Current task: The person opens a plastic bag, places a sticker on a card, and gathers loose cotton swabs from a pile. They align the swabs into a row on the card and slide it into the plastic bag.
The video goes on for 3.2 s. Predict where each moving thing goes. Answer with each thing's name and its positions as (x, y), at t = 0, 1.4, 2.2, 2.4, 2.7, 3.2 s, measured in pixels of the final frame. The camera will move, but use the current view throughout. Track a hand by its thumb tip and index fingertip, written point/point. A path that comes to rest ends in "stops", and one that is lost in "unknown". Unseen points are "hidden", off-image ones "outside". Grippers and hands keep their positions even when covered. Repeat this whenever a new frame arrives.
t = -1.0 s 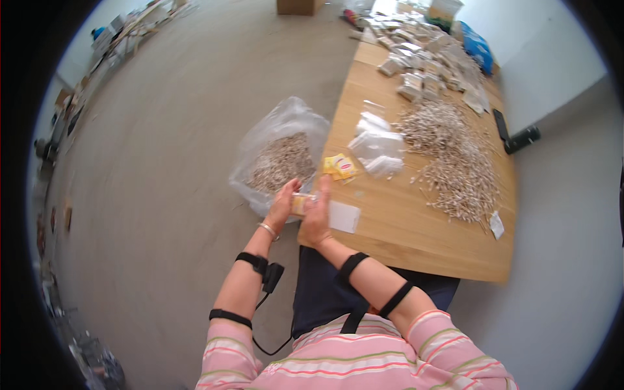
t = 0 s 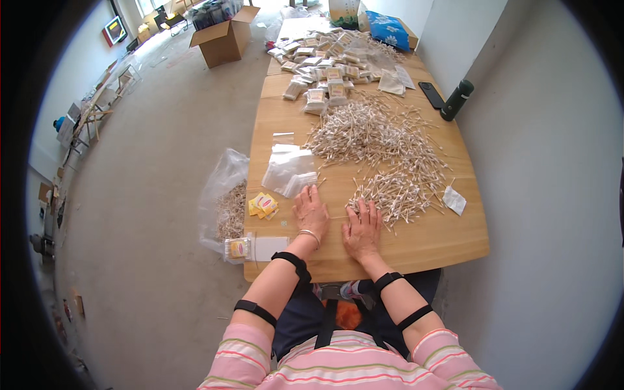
left hand: (323, 206)/(313, 185) (330, 205)/(328, 192) (324, 235)/(328, 230) (323, 240)/(327, 235) (326, 240)/(330, 237) (326, 235)/(327, 229)
right hand: (344, 225)/(350, 208) (341, 226)/(348, 209) (344, 226)/(344, 212) (354, 223)/(352, 210) (366, 218)/(373, 204) (353, 247)/(356, 241)

